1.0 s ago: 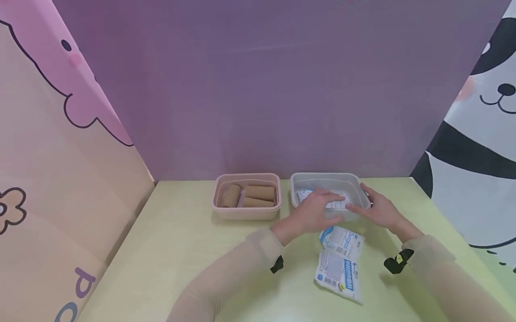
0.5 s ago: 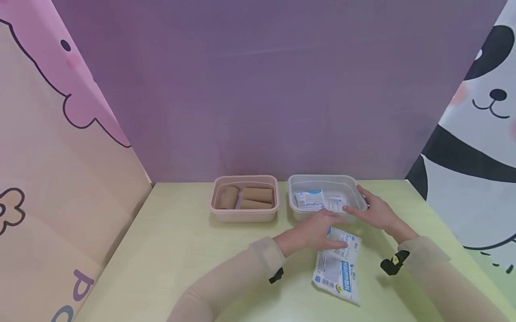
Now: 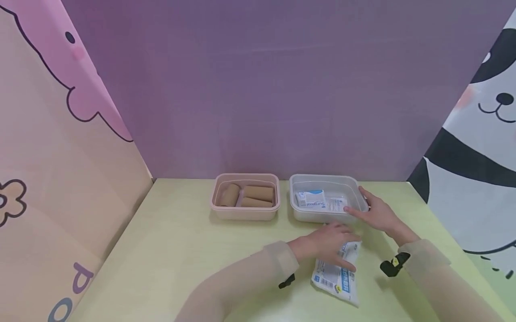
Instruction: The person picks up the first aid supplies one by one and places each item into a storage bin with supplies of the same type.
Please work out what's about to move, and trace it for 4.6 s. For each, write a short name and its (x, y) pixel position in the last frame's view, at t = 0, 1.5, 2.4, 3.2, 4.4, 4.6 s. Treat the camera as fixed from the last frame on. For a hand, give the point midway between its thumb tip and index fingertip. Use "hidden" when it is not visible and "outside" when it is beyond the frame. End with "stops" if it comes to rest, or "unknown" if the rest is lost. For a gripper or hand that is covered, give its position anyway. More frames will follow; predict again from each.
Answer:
white packet with blue label stripe: (335, 277) (336, 279) (341, 259) (328, 210) (325, 183) (325, 183)
left hand: (365, 251) (352, 277) (350, 255) (333, 208) (328, 180) (329, 180)

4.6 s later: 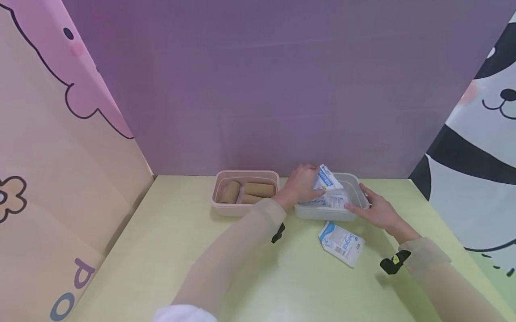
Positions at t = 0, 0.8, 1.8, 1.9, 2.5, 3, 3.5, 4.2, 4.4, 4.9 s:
white packet with blue label stripe: (326, 181) (331, 190) (314, 193) (314, 193) (314, 193) (314, 193) (314, 193) (314, 193) (314, 193) hidden
white packet with light blue corner: (342, 243) (342, 243) (342, 243) (342, 243) (342, 243) (344, 247) (343, 252) (336, 237) (328, 222) (320, 199)
left hand: (330, 178) (334, 185) (351, 200) (353, 207) (354, 235) (360, 248) (357, 253) (344, 236) (336, 224) (329, 203)

